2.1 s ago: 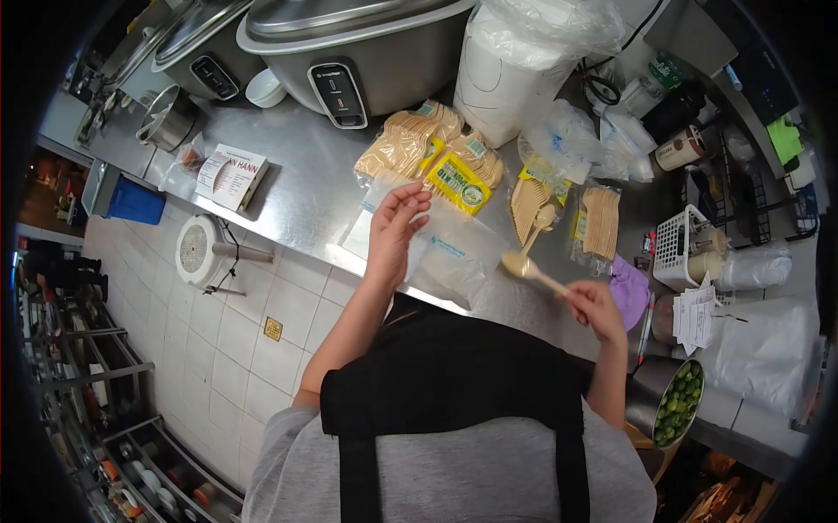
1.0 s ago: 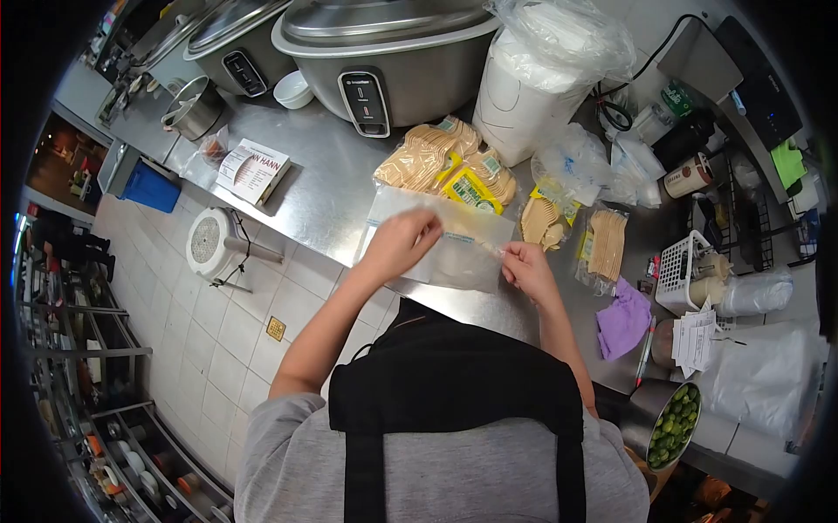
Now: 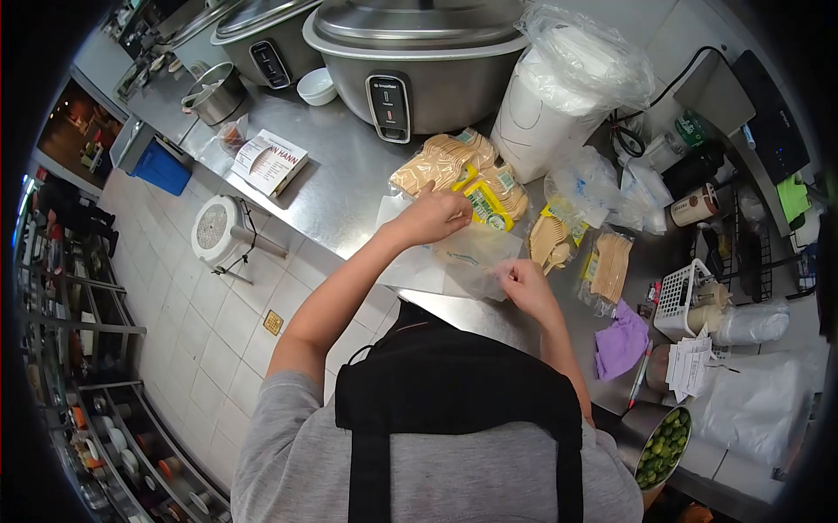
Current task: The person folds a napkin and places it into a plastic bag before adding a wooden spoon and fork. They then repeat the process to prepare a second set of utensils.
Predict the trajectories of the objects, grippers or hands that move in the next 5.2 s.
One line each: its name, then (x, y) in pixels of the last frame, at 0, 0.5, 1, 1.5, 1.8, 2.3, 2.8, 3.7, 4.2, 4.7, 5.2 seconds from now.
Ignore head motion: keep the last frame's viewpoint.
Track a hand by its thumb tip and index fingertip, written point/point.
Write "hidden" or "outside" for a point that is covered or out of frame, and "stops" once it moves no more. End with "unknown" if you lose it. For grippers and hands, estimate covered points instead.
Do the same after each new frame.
clear plastic bag with white napkin: (452, 251) (449, 228) (419, 240) (414, 250) (404, 248) (413, 253) (425, 250) (411, 243) (398, 244) (408, 239) (415, 241)
wooden spoon and fork pair: (474, 261) (465, 243) (456, 226) (445, 236) (456, 240) (474, 248) (461, 244) (442, 234) (436, 244) (425, 241) (415, 229)
left hand: (464, 224)/(462, 219) (449, 194)/(445, 192) (411, 276)/(413, 260) (414, 292)/(412, 278) (445, 266)/(445, 240) (440, 247)/(445, 217) (422, 204)/(426, 196) (384, 241)/(385, 233) (417, 277)/(413, 254) (418, 207)/(417, 208) (416, 205)/(416, 202)
right hand: (499, 278)/(500, 282) (500, 243)/(500, 245) (488, 236)/(485, 242) (478, 241)/(474, 246) (485, 255)/(480, 254) (484, 264)/(481, 254) (483, 254)/(479, 244) (477, 244)/(468, 253) (470, 249)/(464, 255) (453, 248)/(452, 260) (458, 229)/(443, 232)

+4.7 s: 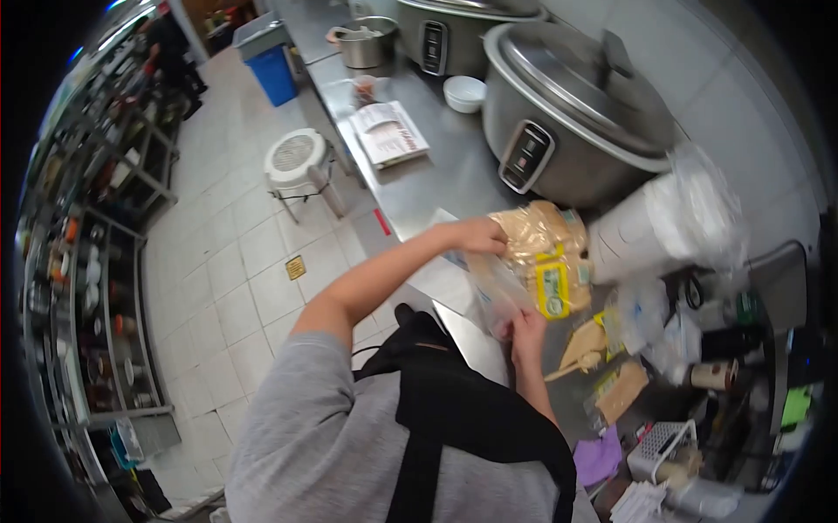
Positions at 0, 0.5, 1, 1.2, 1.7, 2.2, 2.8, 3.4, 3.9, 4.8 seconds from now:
clear plastic bag with white napkin: (478, 277) (486, 284) (490, 292) (490, 286) (483, 279) (477, 286) (506, 289) (542, 262) (556, 238) (480, 288)
wooden spoon and fork pair: (492, 288) (493, 274) (508, 287) (510, 296) (505, 308) (504, 314) hidden hidden hidden (469, 302)
left hand: (502, 255)/(499, 255) (504, 253)/(504, 251) (520, 239)/(525, 229) (467, 268)/(469, 260) (462, 289)/(469, 281) (506, 275)/(525, 270) (517, 257)/(518, 254) (561, 228)/(558, 223) (579, 191)/(579, 185) (481, 356)/(504, 334)
right hand: (512, 308)/(506, 317) (528, 295)/(514, 291) (536, 310)/(524, 306) (535, 320)/(525, 313) (532, 332)/(522, 324) (524, 330)/(514, 322) (527, 324)/(516, 324) (576, 293)/(570, 288) (606, 263)/(603, 257) (500, 341)/(496, 329)

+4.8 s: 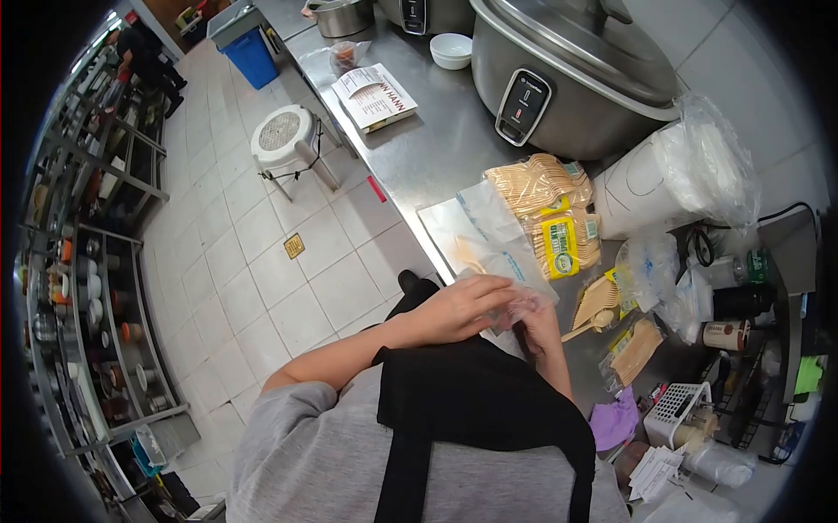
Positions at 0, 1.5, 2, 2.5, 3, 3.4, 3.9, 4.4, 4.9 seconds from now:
clear plastic bag with white napkin: (484, 248) (488, 240) (466, 207) (469, 191) (473, 175) (484, 172) (496, 167) (493, 148) (529, 180)
wooden spoon and fork pair: (474, 264) (472, 256) (453, 226) (454, 219) (457, 218) (483, 225) (495, 248) (490, 218) (533, 252)
left hand: (491, 321)/(513, 296) (470, 236)/(479, 233) (459, 215)/(481, 213) (443, 202)/(476, 197) (454, 208)/(489, 200) (427, 209)/(460, 193) (448, 235)/(481, 215) (441, 201)/(471, 187) (460, 207)/(476, 202)
right hand: (510, 303)/(505, 291) (507, 298)/(504, 290) (484, 261)/(481, 255) (468, 283)/(506, 233) (496, 255)/(499, 231) (568, 226)/(555, 205) (593, 173)/(575, 150) (731, 211)/(693, 146) (576, 184)/(578, 176)

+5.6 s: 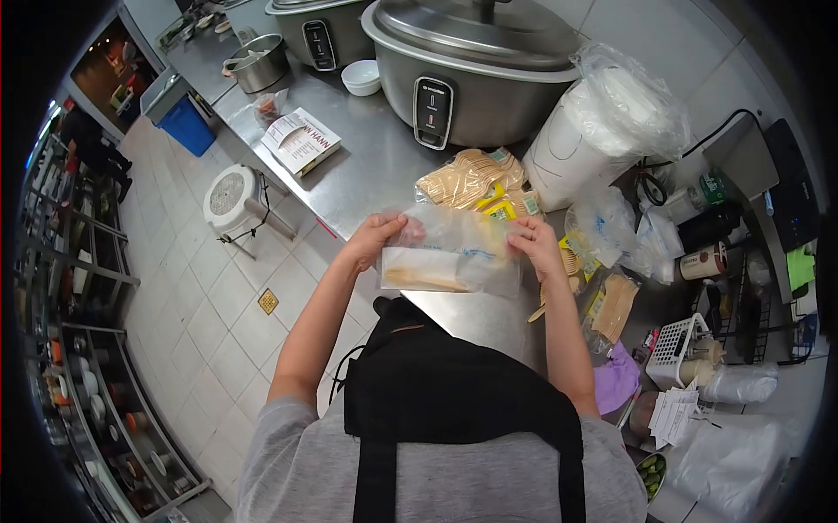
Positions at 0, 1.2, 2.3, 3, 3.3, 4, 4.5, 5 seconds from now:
clear plastic bag with white napkin: (449, 251) (452, 290) (463, 282) (469, 264) (466, 244) (459, 241) (441, 224) (445, 228)
wooden spoon and fork pair: (427, 278) hidden hidden (453, 302) (458, 286) (450, 287) (443, 271) (447, 273)
left hand: (407, 215)/(418, 223) (396, 300)/(396, 299) (444, 295)/(466, 268) (435, 280)/(449, 288) (438, 269)/(471, 264) (428, 265)/(454, 263) (431, 295)/(451, 270) (439, 279)/(458, 271)
right hand: (509, 234)/(509, 221) (513, 305)/(515, 305) (472, 309)/(476, 278) (561, 229)/(551, 225) (525, 211)/(520, 191) (461, 228)/(458, 220) (435, 227)/(436, 219) (472, 219)/(463, 213)

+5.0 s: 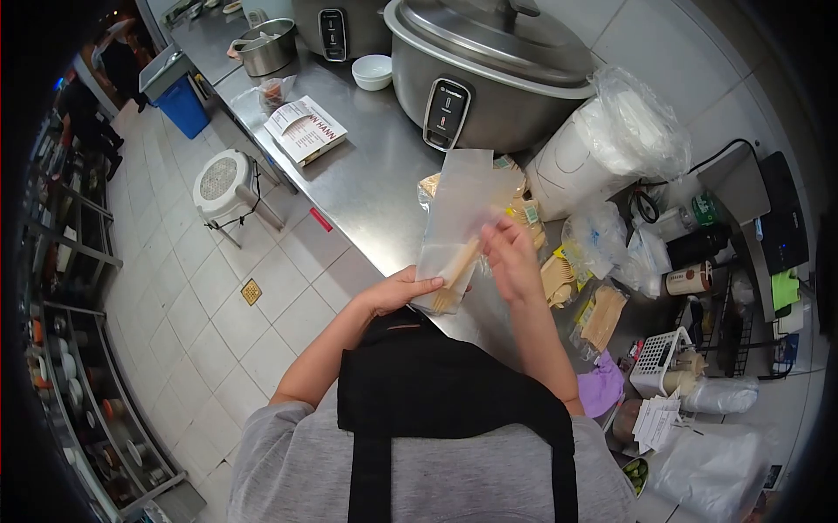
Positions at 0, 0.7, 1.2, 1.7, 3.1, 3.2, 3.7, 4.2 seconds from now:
clear plastic bag with white napkin: (456, 230) (462, 202) (434, 265) (420, 273) (447, 254) (442, 255) (439, 259) (459, 260)
wooden spoon and fork pair: (454, 275) (460, 243) hidden hidden hidden hidden hidden hidden
left hand: (445, 280)/(461, 273) (444, 258)/(448, 248) (425, 296)/(426, 299) (396, 269)/(422, 273) (443, 244)/(451, 249) (433, 242)/(444, 249) (433, 247)/(441, 250) (455, 250)/(461, 270)
right hand: (486, 223)/(476, 217) (472, 212)/(468, 203) (453, 303)/(453, 298) (444, 291)/(442, 297) (798, 279)/(792, 284) (797, 278)/(794, 281) (796, 294)/(792, 293) (736, 270)/(738, 259)

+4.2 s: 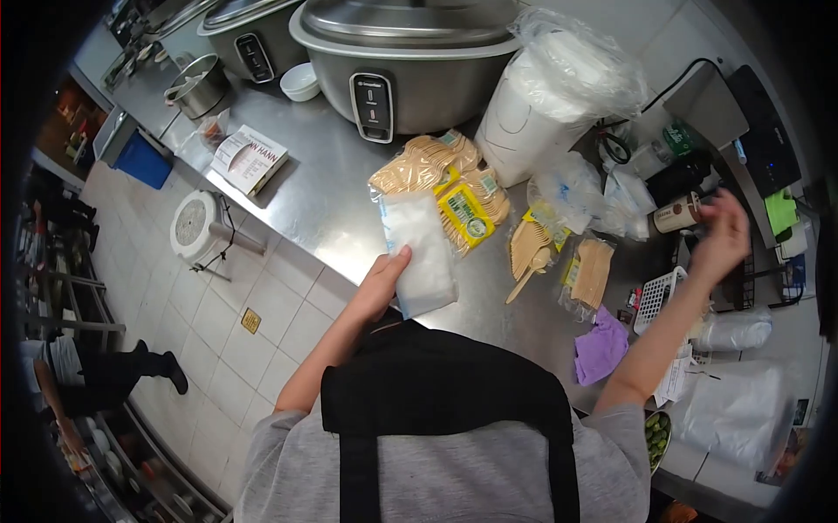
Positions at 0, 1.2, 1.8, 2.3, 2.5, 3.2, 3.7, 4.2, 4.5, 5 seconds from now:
clear plastic bag with white napkin: (418, 252) (399, 254) (606, 223) (634, 209) (635, 202) (647, 221) (653, 210) (652, 227) (656, 224) (658, 228)
left hand: (406, 245)/(421, 262) (379, 243)/(387, 240) (378, 248)/(383, 240) (372, 251)/(378, 244) (380, 251)/(384, 242) (400, 238)/(403, 230) (392, 248)/(395, 240) (415, 249)/(418, 240) (401, 250)/(403, 242) (430, 259)/(435, 249)
right hand: (723, 201)/(723, 189) (426, 291)/(421, 284) (622, 250)/(614, 251) (634, 248)/(641, 252) (633, 226)/(649, 219) (639, 215)/(644, 196) (656, 214)/(667, 208) (627, 187)/(630, 181) (638, 212)/(646, 197) (607, 332)/(612, 328)

